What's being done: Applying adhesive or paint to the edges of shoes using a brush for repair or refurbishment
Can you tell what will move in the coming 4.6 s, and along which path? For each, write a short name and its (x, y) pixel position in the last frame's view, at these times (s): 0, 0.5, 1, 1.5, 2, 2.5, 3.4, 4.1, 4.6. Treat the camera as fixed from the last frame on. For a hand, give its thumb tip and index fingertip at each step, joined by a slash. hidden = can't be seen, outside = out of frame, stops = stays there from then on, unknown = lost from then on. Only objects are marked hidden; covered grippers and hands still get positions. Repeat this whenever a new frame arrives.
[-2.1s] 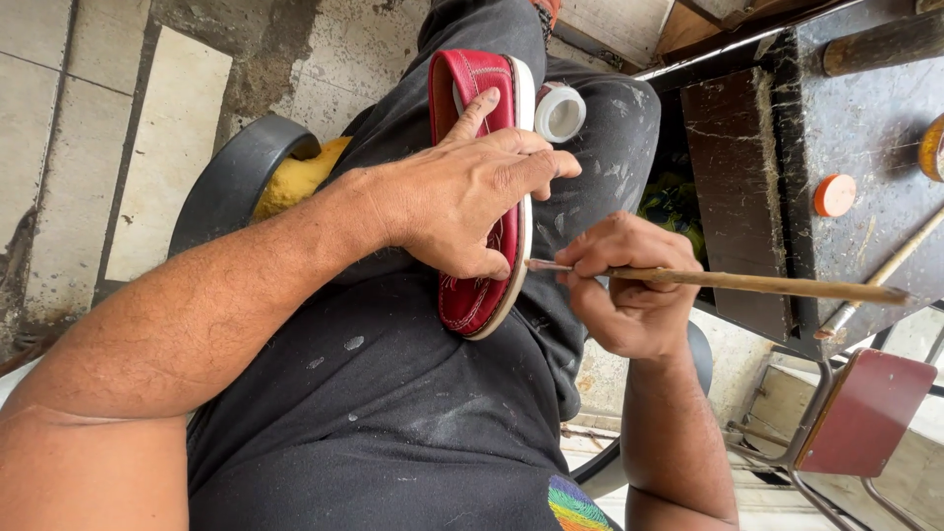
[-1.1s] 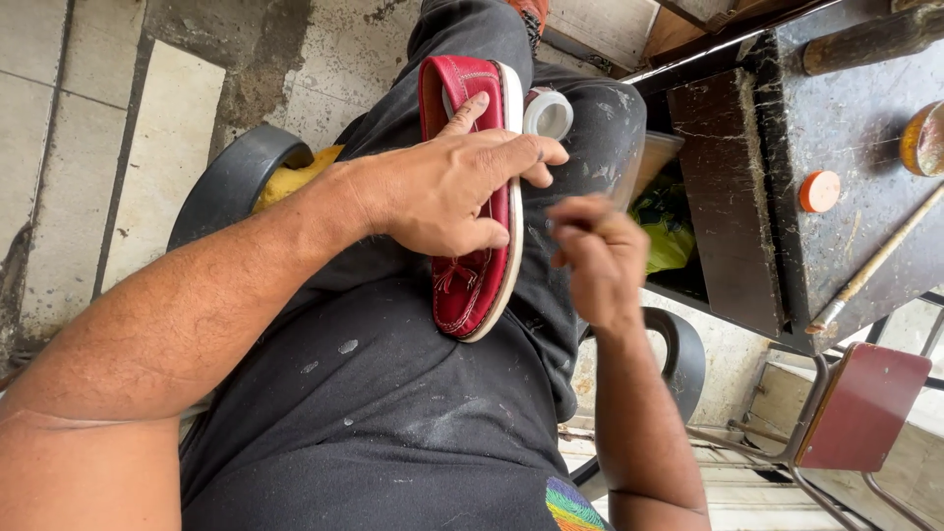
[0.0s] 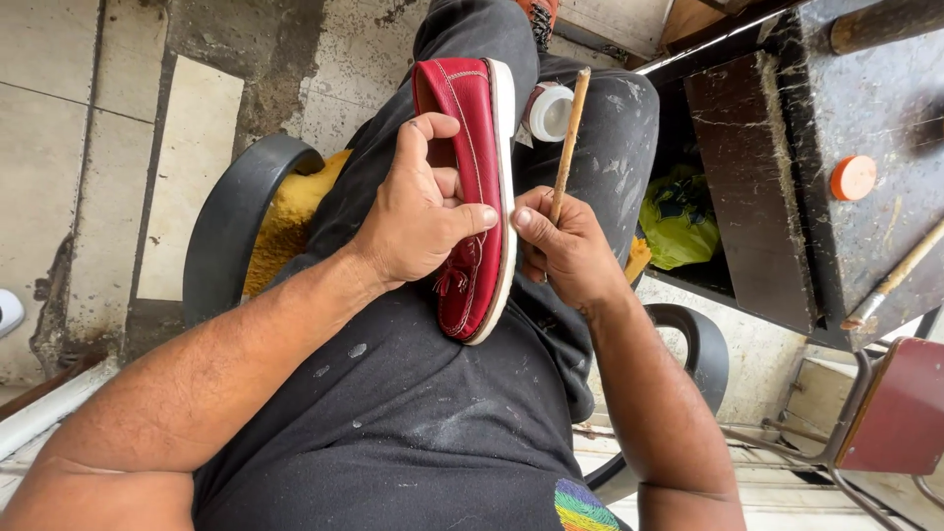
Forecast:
thin wooden-handled paintbrush: (565, 162) (560, 155) (552, 179) (544, 177) (557, 187) (545, 190) (578, 226) (576, 261) (636, 355)
left hand: (493, 213)/(462, 126) (489, 213)/(456, 114) (484, 241)/(440, 112) (493, 238)/(449, 111) (491, 252)/(461, 110) (492, 252)/(466, 114) (489, 267)/(472, 119) (478, 250)/(494, 117) (481, 251)/(503, 122)
right hand: (516, 209)/(512, 221) (501, 212)/(508, 220) (509, 237)/(502, 238) (505, 234)/(502, 239) (518, 242)/(498, 238) (507, 243)/(500, 239) (532, 273)/(508, 252) (541, 282)/(541, 291) (593, 347)/(571, 332)

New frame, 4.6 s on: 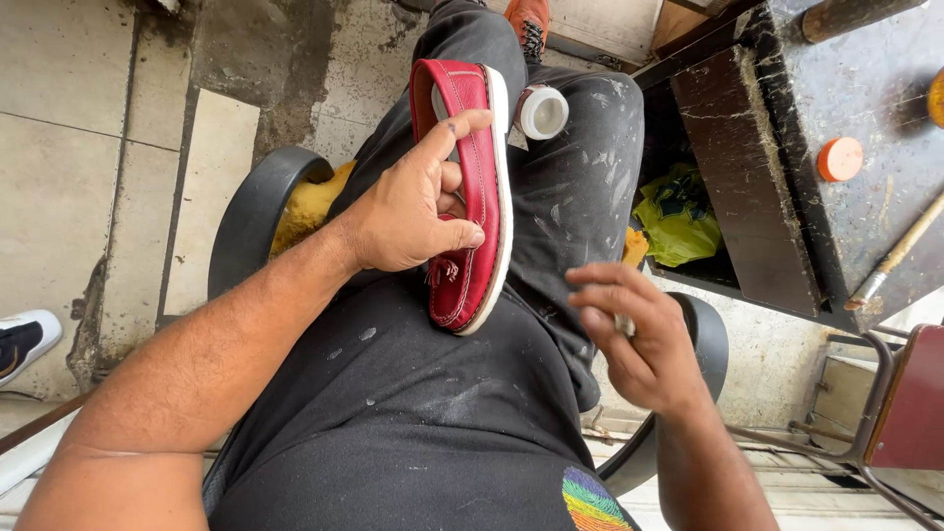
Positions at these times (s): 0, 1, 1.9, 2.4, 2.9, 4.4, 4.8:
red loafer with white sole: (472, 192) (529, 204) outside outside stops
thin wooden-handled paintbrush: (624, 324) hidden outside outside (923, 138) (628, 148) (838, 122)
left hand: (477, 237)/(490, 120) (556, 275)/(538, 275) (637, 100)/(680, 70) outside outside unknown
right hand: (582, 318)/(564, 308) (701, 231)/(610, 220) outside unknown

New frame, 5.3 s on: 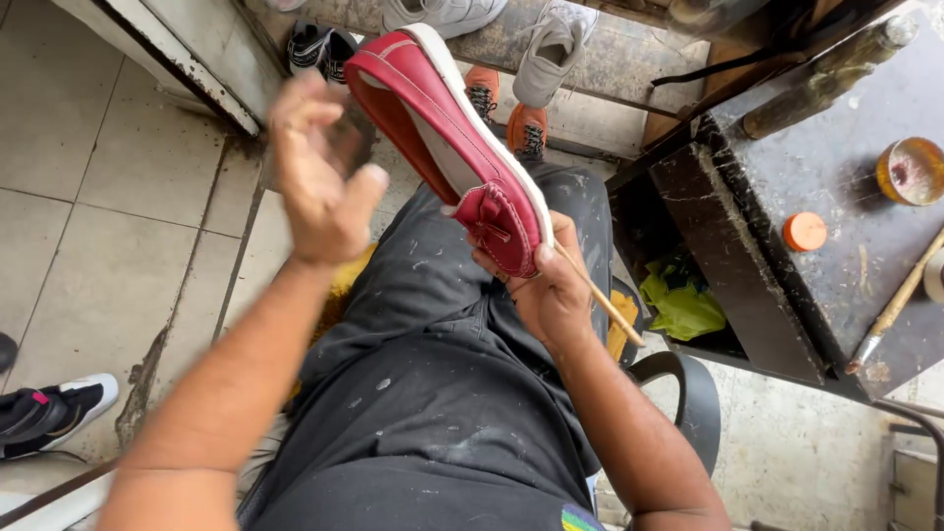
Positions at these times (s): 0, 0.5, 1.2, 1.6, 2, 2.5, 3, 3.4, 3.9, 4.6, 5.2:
red loafer with white sole: (454, 148) (444, 162) (448, 173) (445, 170) (431, 191) (432, 188) (439, 188) stops
thin wooden-handled paintbrush: (593, 291) (554, 288) (558, 285) (609, 266) (620, 197) (573, 188) (611, 172) (615, 208) (555, 233) (540, 236) (542, 237)
left hand: (381, 152)/(365, 120) (483, 222)/(440, 176) (464, 231)/(432, 180) (453, 233)/(419, 175) (432, 241)/(413, 196) (427, 231)/(417, 191) (432, 230)/(419, 190) (432, 233)/(422, 198) stops
right hand: (542, 248)/(537, 220) (496, 261)/(516, 235) (499, 252)/(517, 234) (552, 234)/(545, 223) (564, 205)/(562, 195) (543, 201)/(537, 191) (565, 190)/(577, 183) (591, 214)/(583, 206) (490, 239)/(497, 235) (481, 233)/(477, 242) (482, 223)/(482, 232)

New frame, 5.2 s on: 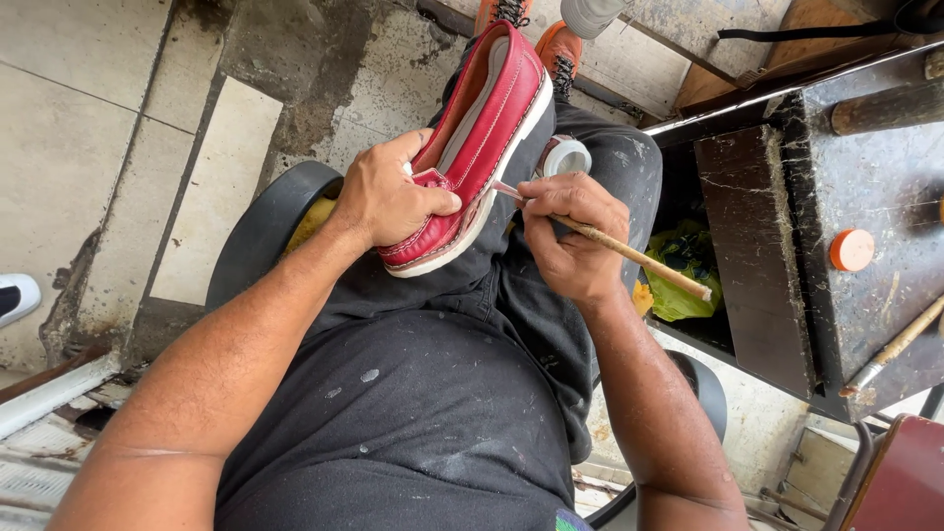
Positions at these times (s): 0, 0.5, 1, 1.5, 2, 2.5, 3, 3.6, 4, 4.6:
red loafer with white sole: (472, 148) (470, 146) (472, 144) (484, 160) (481, 153) (476, 136) (477, 137) (477, 136) (469, 128) (470, 128)
thin wooden-handled paintbrush: (602, 239) (596, 247) (602, 226) (595, 218) (698, 181) (674, 143) (620, 182) (593, 197) (600, 195) (593, 199)
left hand: (451, 203)/(447, 149) (450, 203)/(449, 149) (451, 205)/(448, 146) (457, 209)/(446, 154) (454, 202)/(443, 139) (447, 189)/(430, 122) (452, 190)/(437, 123) (451, 192)/(440, 123) (451, 187)/(447, 123) (454, 184)/(451, 121)
right hand: (526, 206)/(526, 219) (517, 215)/(518, 228) (512, 211)/(525, 214) (515, 211)/(522, 214) (620, 179)/(627, 174) (607, 158)/(612, 152) (540, 195)/(556, 187) (512, 193)/(520, 193) (529, 183)/(541, 183) (514, 187)/(529, 189)

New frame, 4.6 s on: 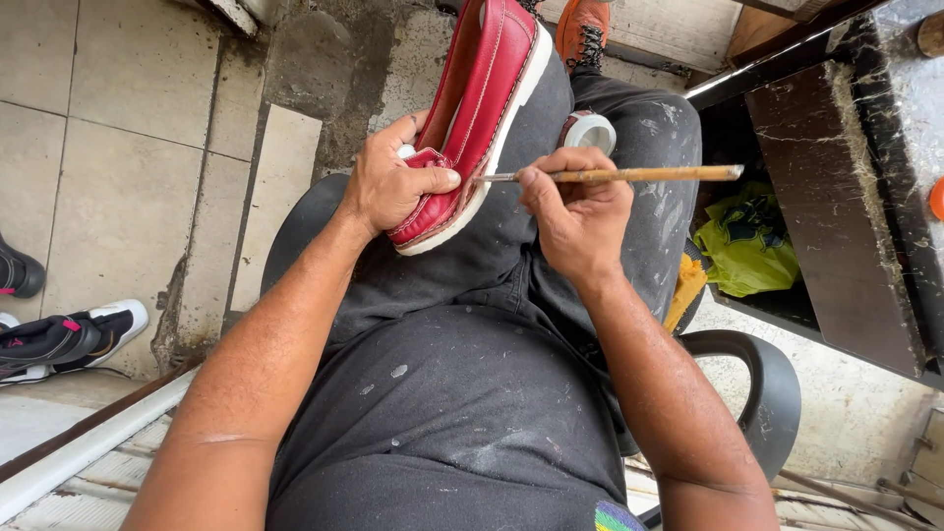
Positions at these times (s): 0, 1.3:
red loafer with white sole: (475, 118) (490, 130)
thin wooden-handled paintbrush: (608, 176) (715, 130)
left hand: (464, 177)/(457, 114) (477, 221)/(435, 132)
right hand: (522, 173)/(538, 173) (644, 143)/(643, 135)

